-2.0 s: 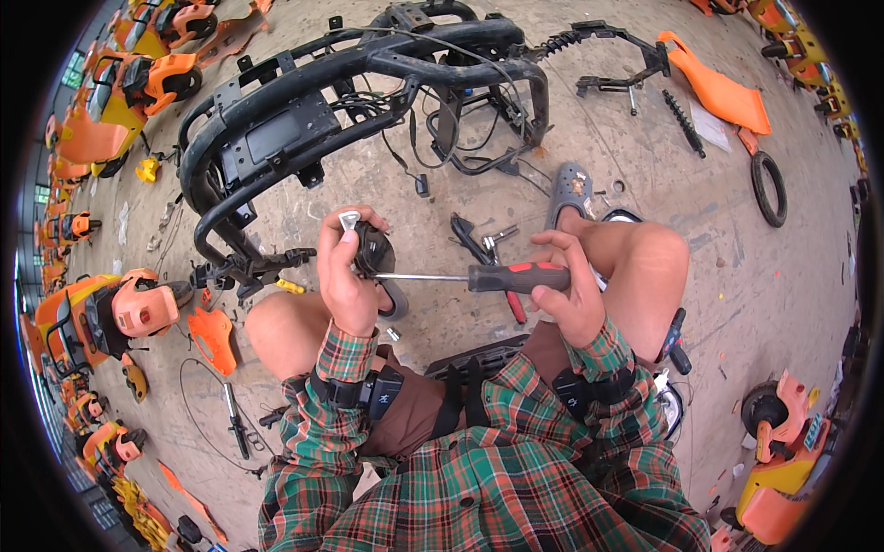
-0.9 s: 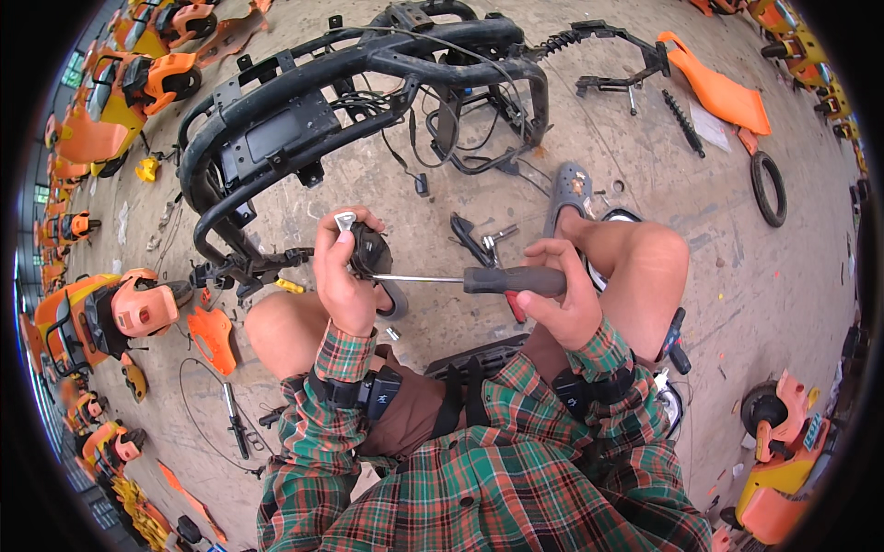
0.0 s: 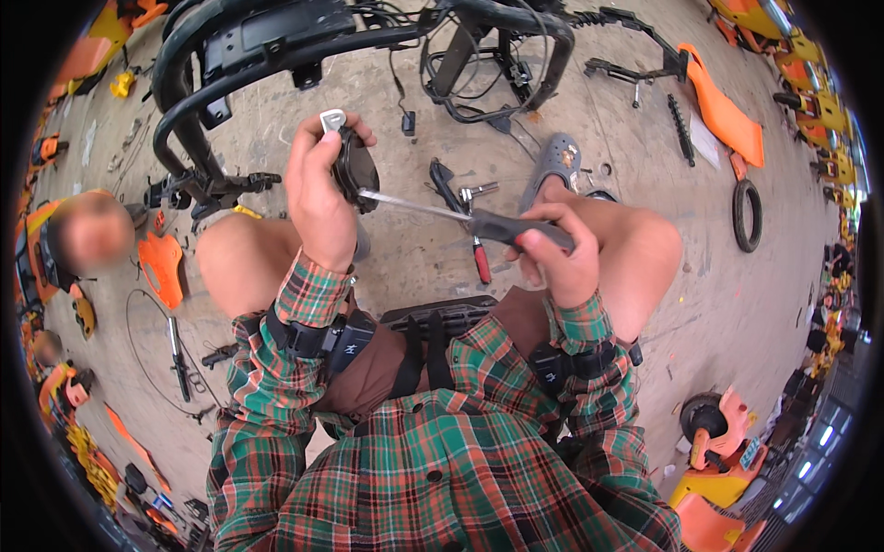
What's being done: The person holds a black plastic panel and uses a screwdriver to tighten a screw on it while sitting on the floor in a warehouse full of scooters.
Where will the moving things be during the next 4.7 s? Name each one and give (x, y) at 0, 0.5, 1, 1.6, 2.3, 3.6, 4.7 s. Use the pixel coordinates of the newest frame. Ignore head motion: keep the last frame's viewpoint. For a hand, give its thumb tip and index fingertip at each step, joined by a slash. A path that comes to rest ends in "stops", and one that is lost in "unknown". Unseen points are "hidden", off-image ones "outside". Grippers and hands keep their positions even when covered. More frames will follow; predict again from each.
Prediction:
black oval plastic panel with white tabs: (355, 168) (343, 174) (340, 180) (360, 175) (374, 172) (384, 164) (371, 138)
black and red screwdriver: (483, 225) (480, 172) (489, 199) (467, 218) (463, 234) (547, 186) (522, 210)
left hand: (323, 135)/(350, 118) (314, 131)/(343, 115) (308, 138)/(338, 123) (311, 135)/(339, 111) (316, 121)/(330, 91) (333, 135)/(353, 122) (301, 120)/(336, 106)
right hand: (526, 234)/(524, 217) (491, 188)/(501, 175) (488, 209)/(500, 203) (465, 222)/(479, 211) (459, 242)/(469, 230) (593, 224)/(585, 196) (564, 252)/(568, 214)

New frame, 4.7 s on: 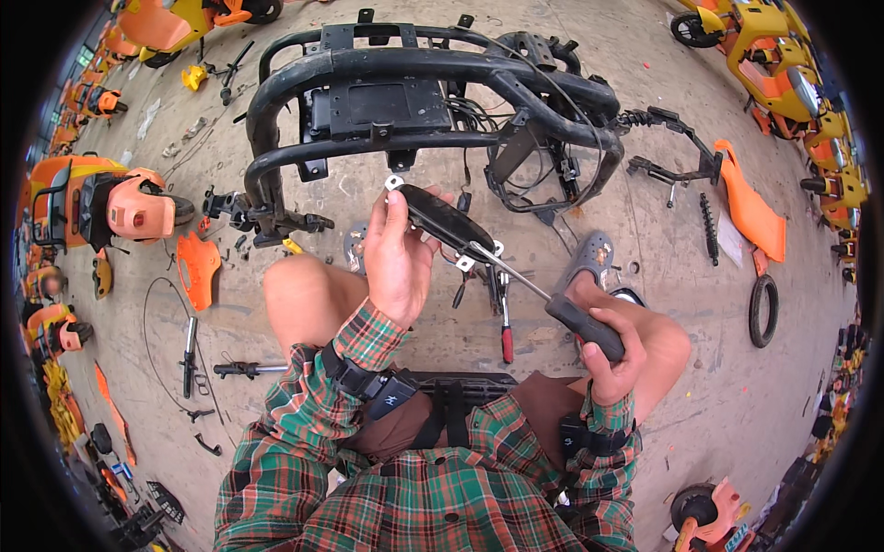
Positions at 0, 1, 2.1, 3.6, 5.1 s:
black oval plastic panel with white tabs: (445, 224) (439, 222) (462, 245) (452, 245) (446, 243)
black and red screwdriver: (558, 306) (550, 309) (546, 320) (540, 303) (535, 301)
left hand: (388, 193)/(418, 187) (390, 193)/(412, 186) (462, 243)/(454, 191) (443, 235)/(433, 190) (434, 224)/(426, 187)
right hand: (587, 346)/(596, 314) (579, 346)/(587, 314) (590, 344)/(594, 314) (592, 313)/(602, 282) (582, 325)/(593, 282)

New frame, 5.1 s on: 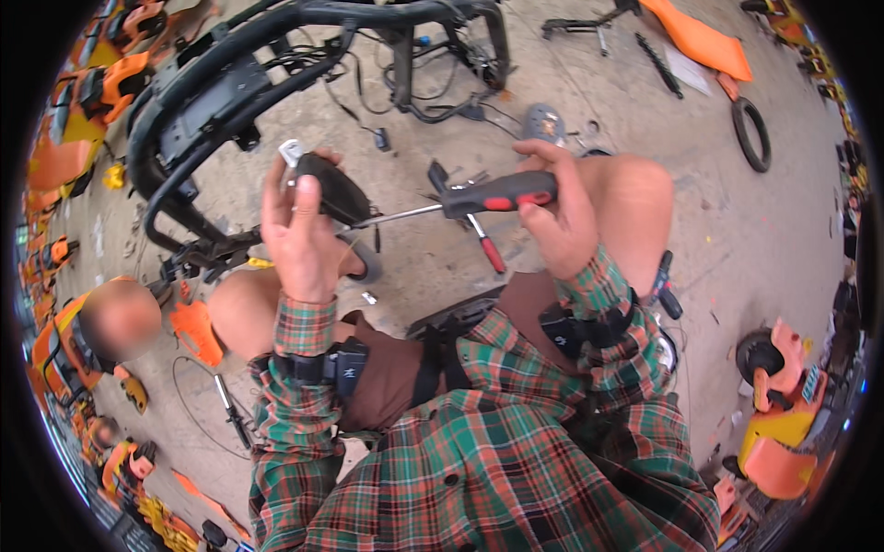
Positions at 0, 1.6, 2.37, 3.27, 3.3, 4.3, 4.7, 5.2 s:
black oval plastic panel with white tabs: (334, 189) (339, 189) (327, 196) (338, 177) (339, 176) (326, 168) (327, 172) (339, 169)
black and red screwdriver: (460, 203) (465, 206) (451, 212) (468, 202) (475, 198) (454, 198) (465, 212) (459, 233)
left hand: (305, 178)/(293, 148) (309, 175)/(300, 146) (296, 181)/(294, 151) (297, 160)/(296, 135) (296, 157)/(293, 133) (290, 153)/(327, 151) (291, 159)/(320, 160) (303, 156)/(330, 157)
right hand: (528, 207)/(521, 154) (523, 201)/(528, 162) (505, 209)/(511, 178) (518, 193)/(522, 186) (524, 188)/(528, 182) (447, 208)/(462, 198) (457, 225)/(472, 213) (452, 241)/(467, 229)

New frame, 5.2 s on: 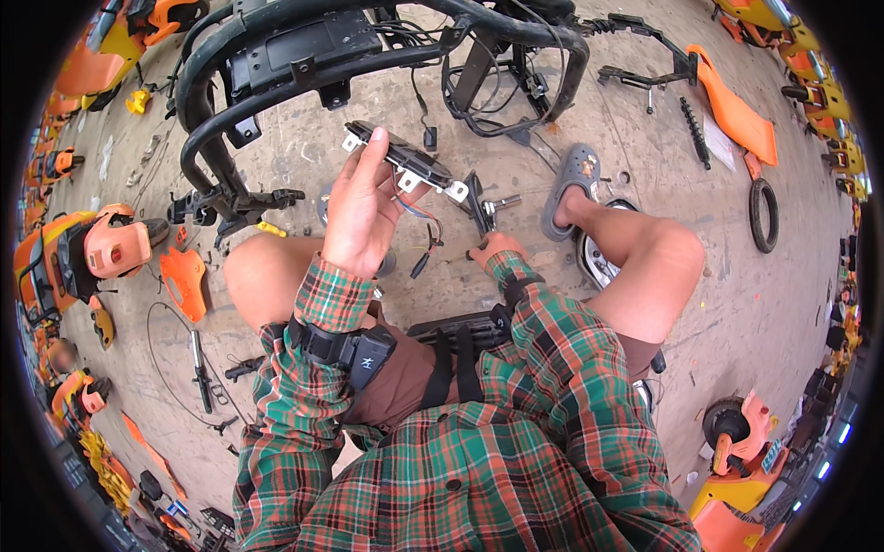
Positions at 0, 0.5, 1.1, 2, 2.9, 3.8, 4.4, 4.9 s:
black oval plastic panel with white tabs: (406, 157) (396, 159) (386, 171) (403, 170) stops
black and red screwdriver: (479, 247) (481, 242) (557, 216) (544, 245) (541, 244) (537, 243) stops
left hand: (376, 134)/(398, 143) (372, 134)/(399, 143) (363, 144)/(396, 151) (375, 146)/(418, 145) stops
right hand: (472, 254)/(487, 246) (479, 244)/(493, 238) (586, 238)/(592, 216) (583, 275)/(590, 241) (580, 270)/(587, 240) stops

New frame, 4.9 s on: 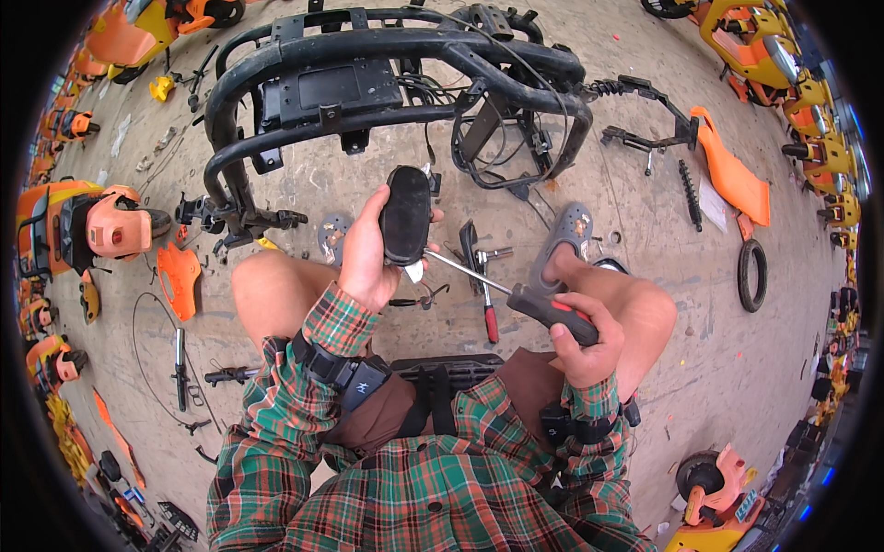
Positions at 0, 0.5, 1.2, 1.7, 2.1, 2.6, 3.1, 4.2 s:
black oval plastic panel with white tabs: (406, 215) (407, 215) (406, 206) (408, 203) (411, 203) (405, 201) (439, 224) (457, 250)
black and red screwdriver: (521, 298) (521, 296) (530, 289) (531, 288) (535, 291) (535, 293) (574, 297) (569, 311)
left hand: (385, 189)/(424, 191) (385, 188)/(424, 192) (418, 212)/(426, 197) (435, 227)/(430, 194) (442, 236)/(437, 200) (437, 228)/(430, 196) (456, 271)/(456, 223) (464, 310)/(476, 251)
right hand: (557, 325)/(564, 297) (556, 324)/(564, 295) (560, 320)/(569, 294) (563, 320)/(571, 294) (569, 323)/(577, 297) (568, 324)/(577, 298) (640, 308)/(614, 291) (641, 303)/(606, 294)

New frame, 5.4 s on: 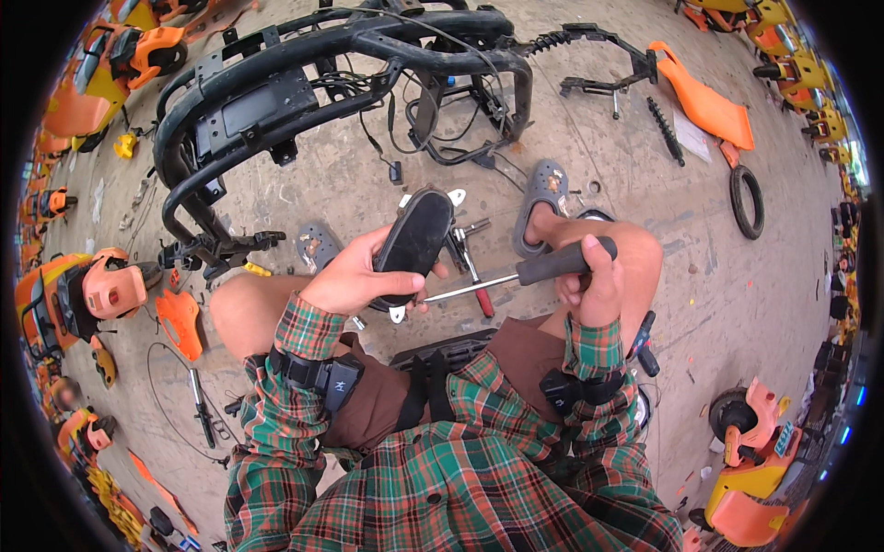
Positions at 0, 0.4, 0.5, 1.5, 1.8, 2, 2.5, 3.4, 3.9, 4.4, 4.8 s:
black oval plastic panel with white tabs: (414, 244) (411, 243) (409, 244) (409, 246) (404, 242) (402, 242) (398, 242) stops
black and red screwdriver: (529, 270) (542, 274) (537, 275) (509, 279) (496, 274) (493, 271) (475, 270) (465, 270) stops
left hand: (424, 286)/(434, 241) (404, 223)/(424, 234) (403, 223)/(423, 235) (413, 229)/(424, 237) (405, 226)/(414, 236) (406, 224)/(415, 235) (400, 220)/(410, 235) stops
right hand: (590, 236)/(563, 248) (615, 251)/(587, 247) (611, 253)/(585, 247) (567, 270)/(561, 248) (549, 276)/(550, 231) (545, 278)/(579, 199) (570, 291)/(600, 210) (569, 282)/(570, 227) (574, 284)/(563, 244) (570, 289)/(560, 250) (562, 283)/(551, 243)

